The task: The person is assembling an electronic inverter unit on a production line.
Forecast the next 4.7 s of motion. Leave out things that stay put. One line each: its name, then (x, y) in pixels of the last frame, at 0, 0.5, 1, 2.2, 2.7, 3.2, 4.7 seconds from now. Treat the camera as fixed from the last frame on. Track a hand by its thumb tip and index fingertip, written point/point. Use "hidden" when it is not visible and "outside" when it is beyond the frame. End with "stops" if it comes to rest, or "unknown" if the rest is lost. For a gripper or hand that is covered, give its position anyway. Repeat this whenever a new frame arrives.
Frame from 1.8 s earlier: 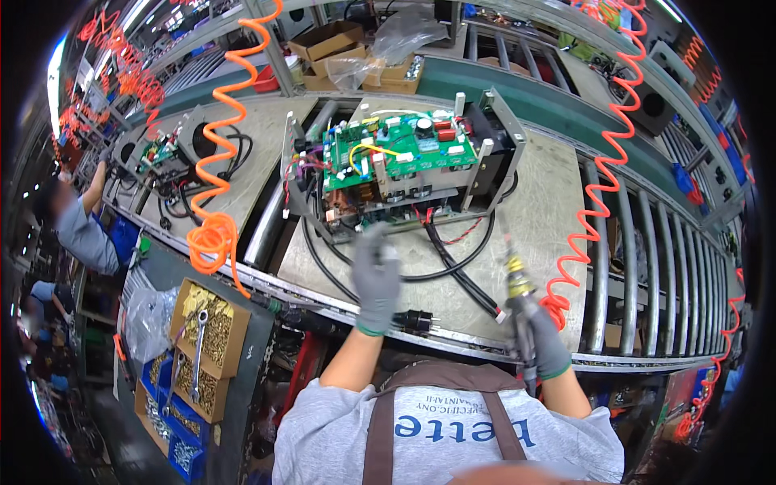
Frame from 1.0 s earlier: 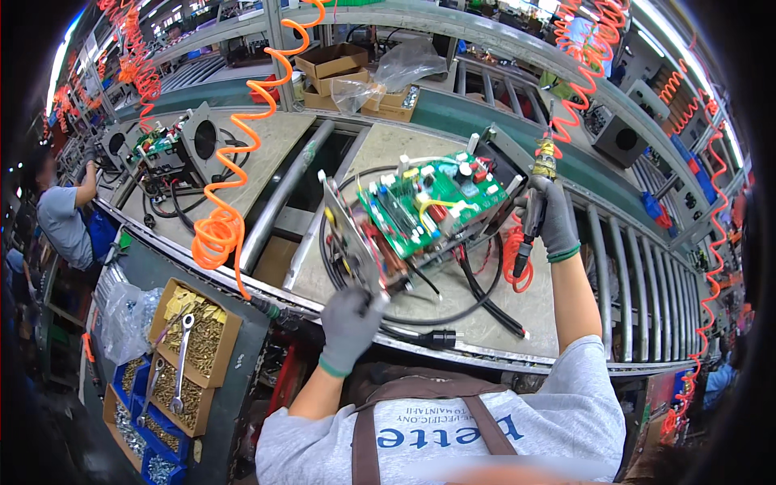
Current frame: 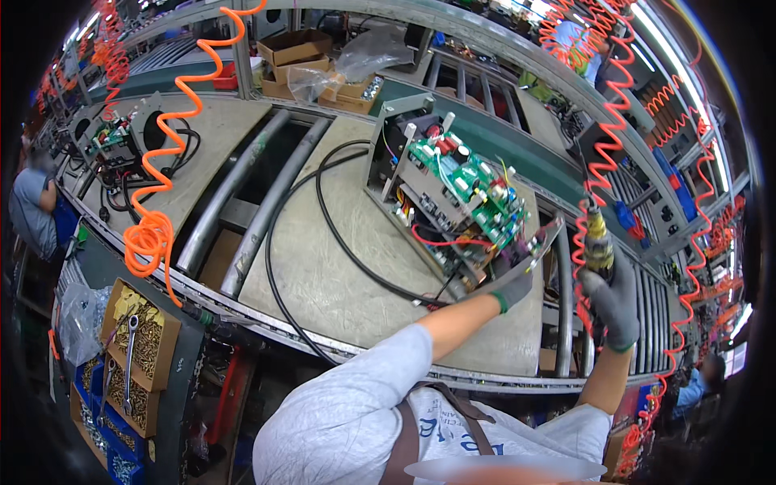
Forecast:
inverter unit with green circuit board: (461, 204) (496, 216) (491, 213) (464, 199) stops
pneumatic screwdriver with yellow tape: (599, 261) (512, 337) (485, 308) (444, 342) (437, 345) (429, 343) (460, 338)
left hand: (528, 288)/(531, 276) (434, 190)/(431, 183) (406, 186)/(401, 181) (160, 300)/(154, 299) (144, 289)/(145, 298) (127, 291)/(123, 289) (404, 240)/(395, 224)
right hand: (600, 293)/(601, 268) (502, 351)/(509, 333) (484, 325)/(491, 301) (447, 362)/(447, 345) (439, 365)/(437, 345) (429, 366)/(426, 346) (455, 364)/(452, 346)

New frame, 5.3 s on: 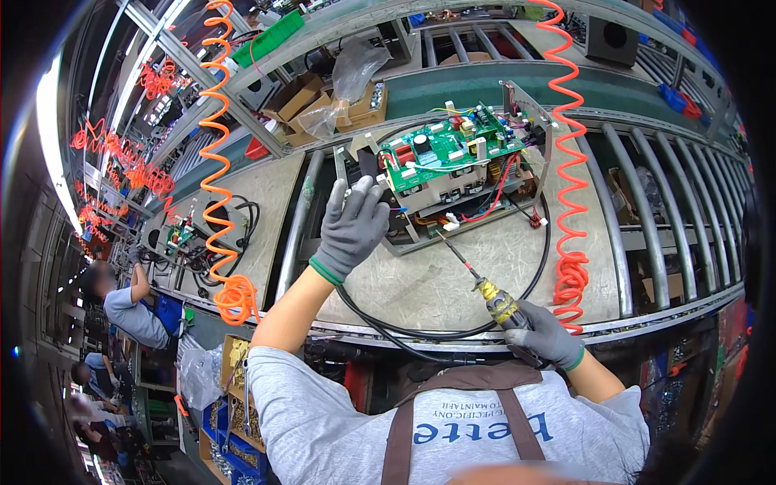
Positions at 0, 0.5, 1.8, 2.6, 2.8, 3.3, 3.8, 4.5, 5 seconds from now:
pneumatic screwdriver with yellow tape: (507, 312) (502, 315) (501, 312) (485, 315) (483, 314) (476, 314) (475, 312) (460, 309) (436, 314)
left hand: (378, 211)/(376, 210) (390, 249)/(384, 237) (385, 243)/(408, 237) (408, 249)/(411, 246) (406, 249)/(407, 246) (406, 249)/(407, 248) (406, 249)/(407, 246) (416, 254)/(412, 238) (417, 256)/(419, 238)
right hand: (508, 336)/(504, 319) (504, 337)/(500, 322) (503, 333)/(503, 323) (491, 336)/(489, 330) (487, 335)/(487, 329) (482, 333)/(480, 326) (478, 327)/(480, 325) (464, 309)/(461, 321) (439, 317)/(437, 330)

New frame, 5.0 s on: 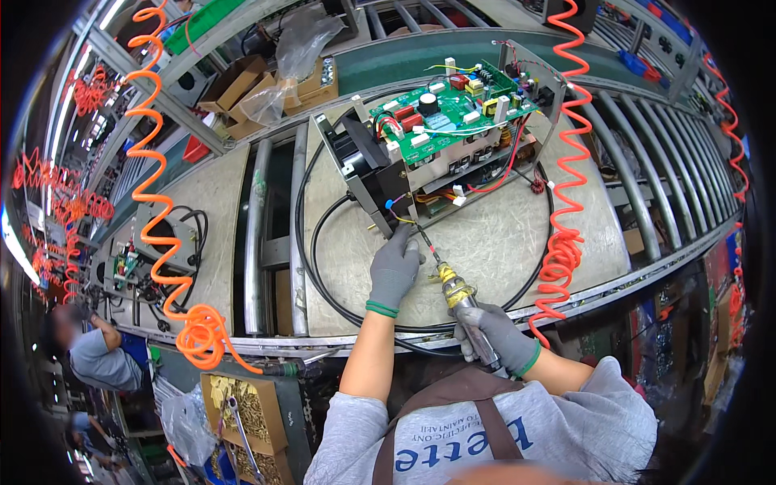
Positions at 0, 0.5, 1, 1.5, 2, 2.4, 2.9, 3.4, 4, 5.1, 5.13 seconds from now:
pneumatic screwdriver with yellow tape: (466, 308) (452, 308) (451, 305) (514, 309) (575, 256) (590, 253) stops
left hand: (412, 243)/(409, 221) (413, 246)/(409, 224) (412, 246)/(407, 221) (412, 239)/(401, 218) (399, 211)/(390, 207) (392, 211)/(355, 215) (394, 217)/(352, 204) (375, 203)/(352, 199) (403, 221)/(393, 211) (406, 211)/(407, 201) (403, 212)/(403, 203)
right hand: (461, 309)/(458, 323) (446, 316)/(444, 322) (446, 310)/(442, 317) (515, 331)/(521, 313) (582, 258)/(569, 239) (497, 229)/(482, 198) (468, 221)/(459, 185) (447, 201)/(446, 179) (444, 191)/(446, 178) (433, 205)/(438, 175) (433, 208)/(439, 175)

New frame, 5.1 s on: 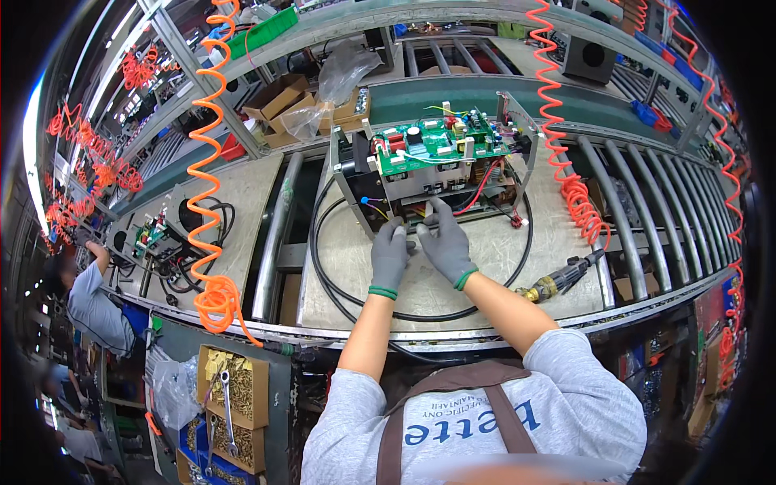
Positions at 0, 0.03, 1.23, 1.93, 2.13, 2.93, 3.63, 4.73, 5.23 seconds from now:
left hand: (402, 227)/(406, 221) (400, 228)/(403, 222) (406, 233)/(405, 224) (411, 213)/(414, 214) (410, 213)/(413, 215) (403, 221)/(407, 216) (415, 220)/(413, 219) stops
right hand: (425, 225)/(433, 200) (425, 227)/(434, 200) (425, 214)/(422, 219) (422, 228)/(427, 214) (419, 230)/(425, 212) (422, 221)/(420, 212) (426, 218)/(424, 210) (424, 213)/(429, 215) (425, 214)/(433, 217)

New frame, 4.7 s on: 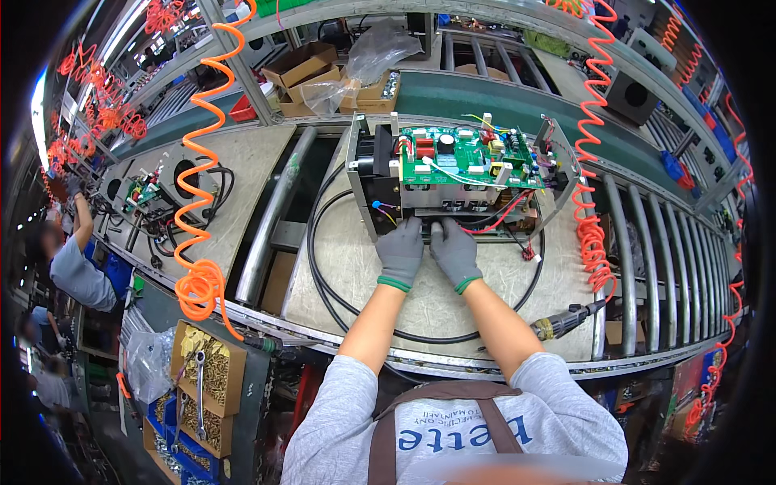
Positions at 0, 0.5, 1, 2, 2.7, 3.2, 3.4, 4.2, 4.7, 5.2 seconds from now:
left hand: (417, 227)/(414, 225) (420, 228)/(417, 224) (420, 230)/(416, 225) (421, 228)/(416, 225) (422, 242)/(418, 235) (415, 240)/(413, 228) (418, 250)/(412, 228) (417, 250)/(401, 236) (413, 232)/(420, 233) (421, 241)/(425, 239)
right hand: (433, 224)/(438, 227) (434, 226)/(441, 229) (435, 226)/(441, 230) (439, 232)/(441, 228) (436, 239)/(441, 239) (435, 239)/(439, 234) (437, 241)/(444, 231) (440, 235)/(439, 216) (442, 238)/(439, 220) (436, 239)/(439, 224)

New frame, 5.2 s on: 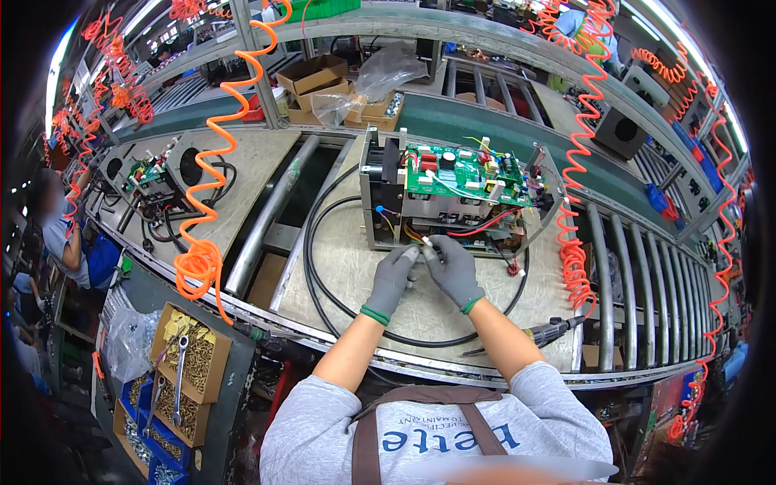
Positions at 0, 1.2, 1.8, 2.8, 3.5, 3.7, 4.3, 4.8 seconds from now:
right hand: (428, 249)/(431, 236) (437, 245)/(432, 252) (430, 262)/(431, 254) (428, 261)/(420, 266) (436, 249)/(433, 235) (436, 249)/(434, 233) (427, 237)/(430, 236) (430, 236)/(435, 240)

